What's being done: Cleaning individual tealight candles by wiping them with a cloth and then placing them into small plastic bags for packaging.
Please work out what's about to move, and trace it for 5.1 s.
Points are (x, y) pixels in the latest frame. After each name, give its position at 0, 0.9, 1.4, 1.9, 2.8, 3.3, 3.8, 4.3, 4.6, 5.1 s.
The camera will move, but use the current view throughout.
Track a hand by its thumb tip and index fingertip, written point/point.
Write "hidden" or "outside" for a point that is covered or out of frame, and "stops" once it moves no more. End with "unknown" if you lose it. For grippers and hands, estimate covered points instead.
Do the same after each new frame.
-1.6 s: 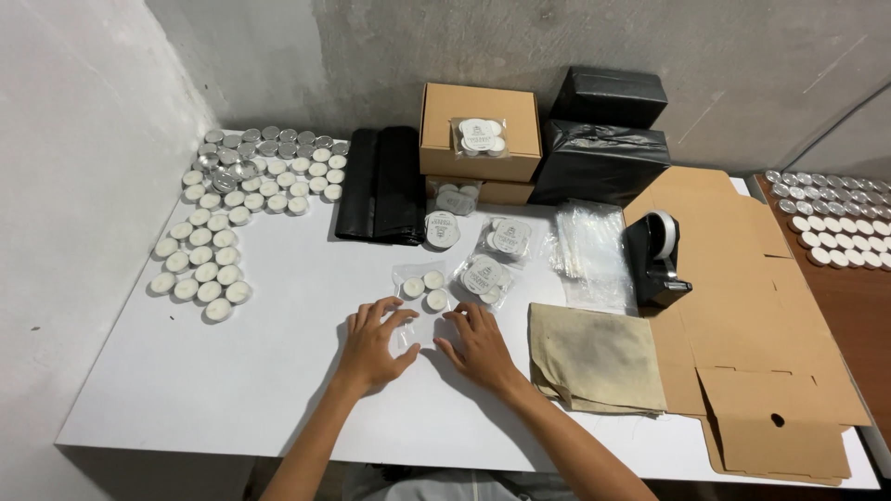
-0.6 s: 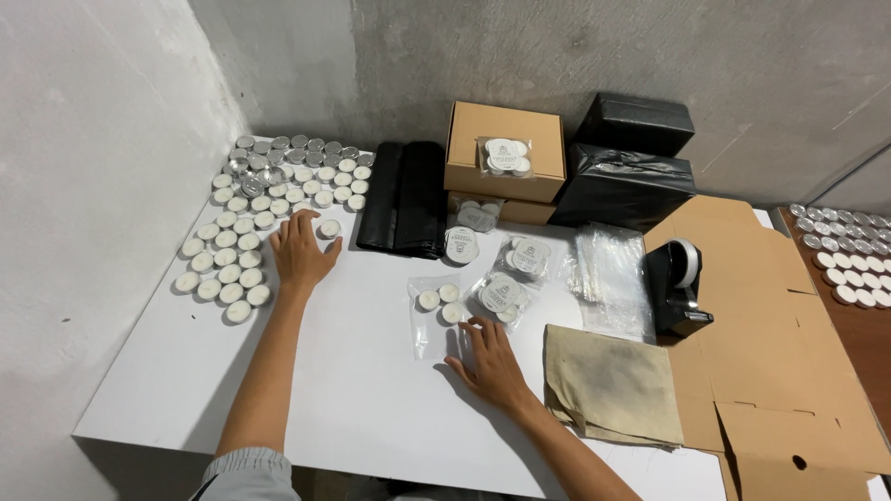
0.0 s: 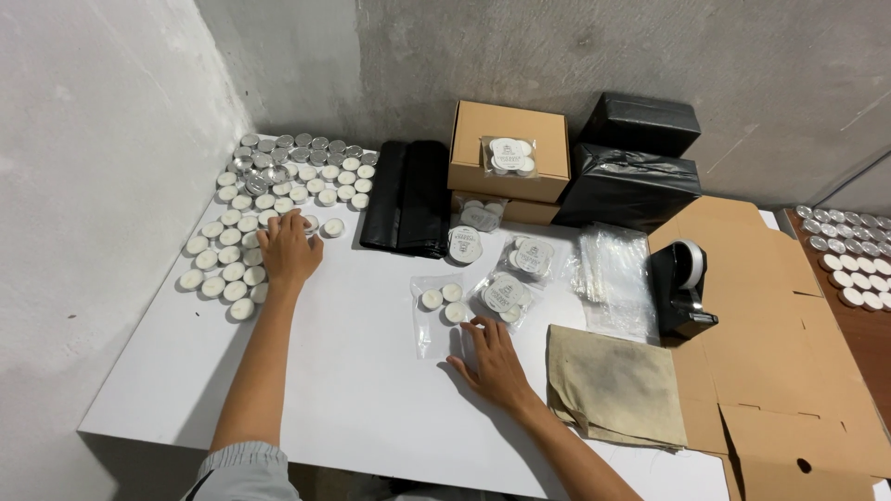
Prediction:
white tealight candle: (333, 227) (322, 237) (334, 243) (356, 254) (589, 372) (625, 375) (647, 400) (604, 401) (593, 384) (623, 363)
left hand: (312, 238)/(306, 227) (329, 241)/(309, 216) (343, 252)/(326, 226) (369, 263)/(347, 239) (588, 413)/(586, 335) (590, 422)/(582, 334) (593, 395)/(578, 330) (590, 427)/(578, 330) stops
right hand: (450, 356)/(462, 325) (452, 356)/(463, 326) (453, 354)/(466, 322) (633, 376)/(646, 361) (579, 379)/(591, 362) (617, 376)/(628, 366) (635, 399)/(658, 399) (593, 404)/(614, 405) (581, 388)/(603, 386) (609, 363)/(632, 368)

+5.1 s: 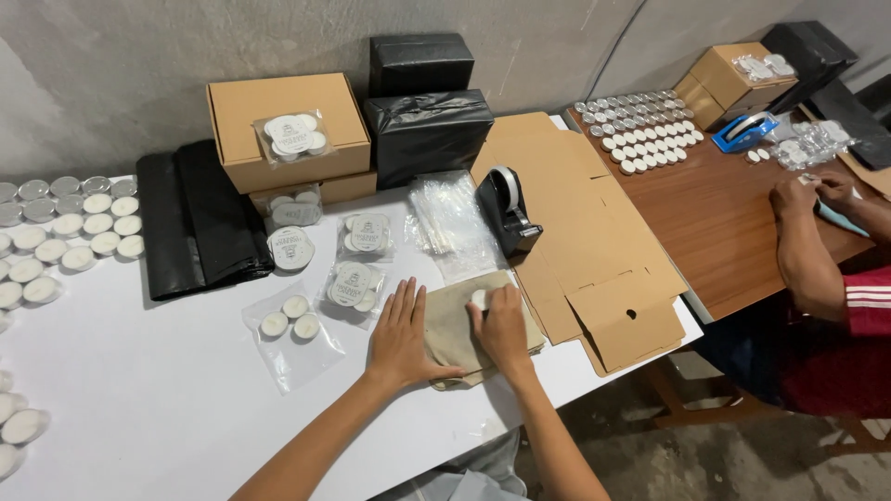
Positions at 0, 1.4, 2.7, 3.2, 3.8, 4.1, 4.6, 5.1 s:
white tealight candle: (480, 299) (445, 317) (510, 324) (450, 331) (453, 317) (471, 301) (447, 309) (477, 285)
right hand: (468, 306)/(488, 301) (435, 326)/(455, 319) (497, 329)/(519, 329) (441, 342)/(459, 332) (443, 326)/(462, 316) (460, 307)/(478, 305) (435, 315)/(456, 309) (466, 287)/(487, 286)

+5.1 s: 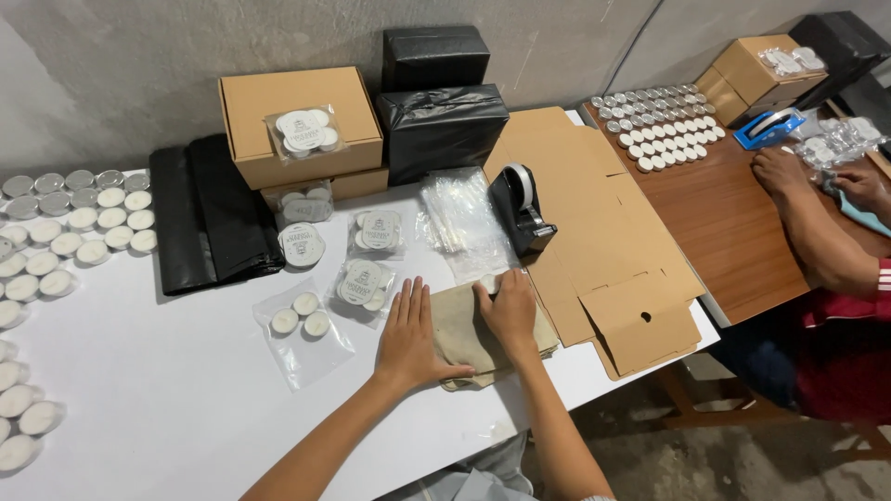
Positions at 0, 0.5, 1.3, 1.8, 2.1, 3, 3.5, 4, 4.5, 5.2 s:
white tealight candle: (489, 285) (451, 294) (474, 285) (498, 299) (498, 306) (487, 296) (511, 277) (502, 301) (504, 304) (465, 320)
left hand: (478, 377)/(427, 290) (469, 374)/(421, 287) (476, 376)/(423, 288) (475, 380)/(452, 308) (474, 379)/(460, 312) (477, 378)/(454, 311) (477, 379)/(447, 303) (471, 377)/(442, 293) stops
right hand: (477, 287)/(498, 286) (438, 302)/(456, 295) (465, 289)/(480, 283) (492, 311)/(500, 292) (493, 313)/(502, 298) (480, 304)/(491, 298) (504, 284)/(517, 283) (496, 308)/(510, 312) (499, 312)/(510, 312) (459, 329)/(469, 319)

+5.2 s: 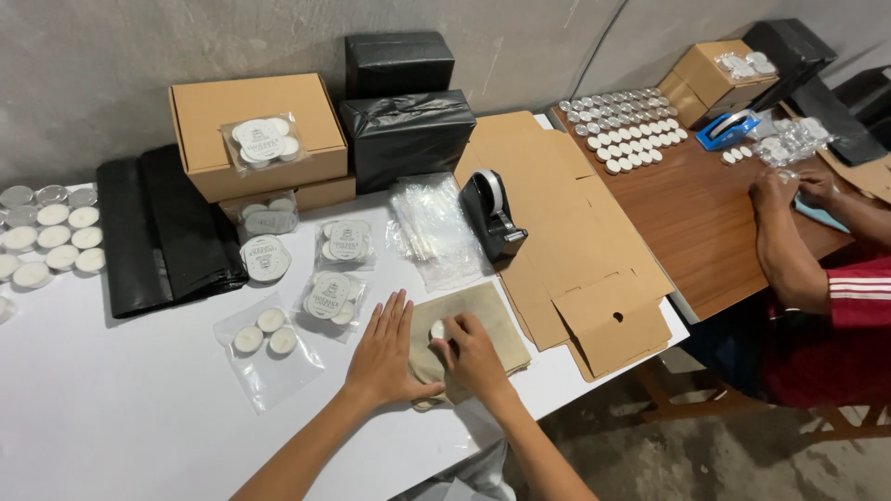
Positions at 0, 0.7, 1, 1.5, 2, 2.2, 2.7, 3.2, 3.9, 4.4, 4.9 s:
white tealight candle: (439, 330) (446, 338) (450, 341) (472, 306) (440, 335) (474, 310) (460, 338) (458, 332) (465, 327) (462, 324) (471, 318)
right hand: (432, 340)/(442, 328) (441, 350)/(449, 336) (444, 353)/(450, 339) (466, 312)/(476, 306) (434, 345)/(445, 330) (468, 319)/(479, 306) (455, 340)/(460, 330) (451, 342)/(459, 340) (454, 329)/(460, 314) (451, 331)/(452, 313) (460, 328)/(475, 309)

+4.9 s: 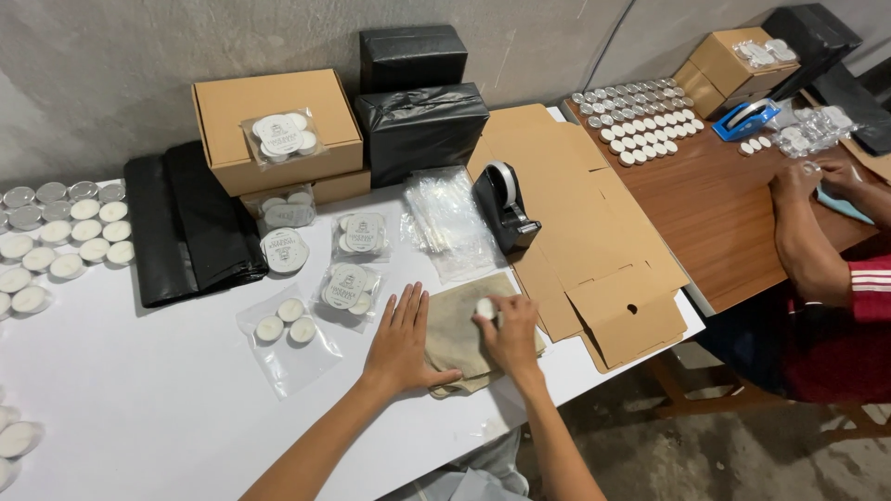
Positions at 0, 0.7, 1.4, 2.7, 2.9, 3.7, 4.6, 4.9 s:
white tealight candle: (486, 309) (472, 314) (503, 280) (485, 287) (498, 279) (492, 286) (479, 290) (481, 291)
right hand: (475, 318)/(490, 300) (466, 320)/(477, 301) (495, 286)/(504, 276) (475, 295)/(485, 281) (486, 286)/(500, 272) (482, 296)/(495, 280) (473, 300)/(479, 283) (474, 299)/(482, 284)

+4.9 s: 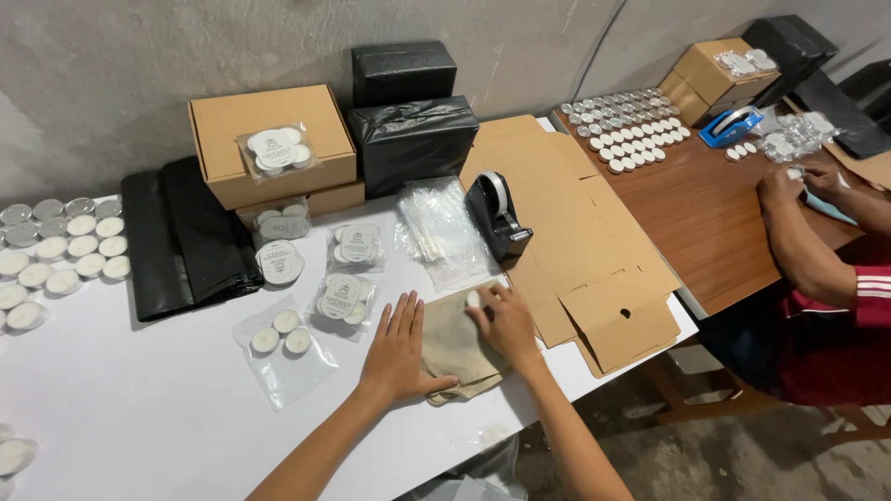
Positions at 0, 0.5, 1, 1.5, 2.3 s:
white tealight candle: (473, 299) (473, 308) (488, 318) (467, 349) (444, 324)
right hand: (467, 307)/(475, 292) (467, 316)/(477, 304) (480, 328)/(489, 313) (459, 360)/(467, 341) (437, 329)/(445, 315)

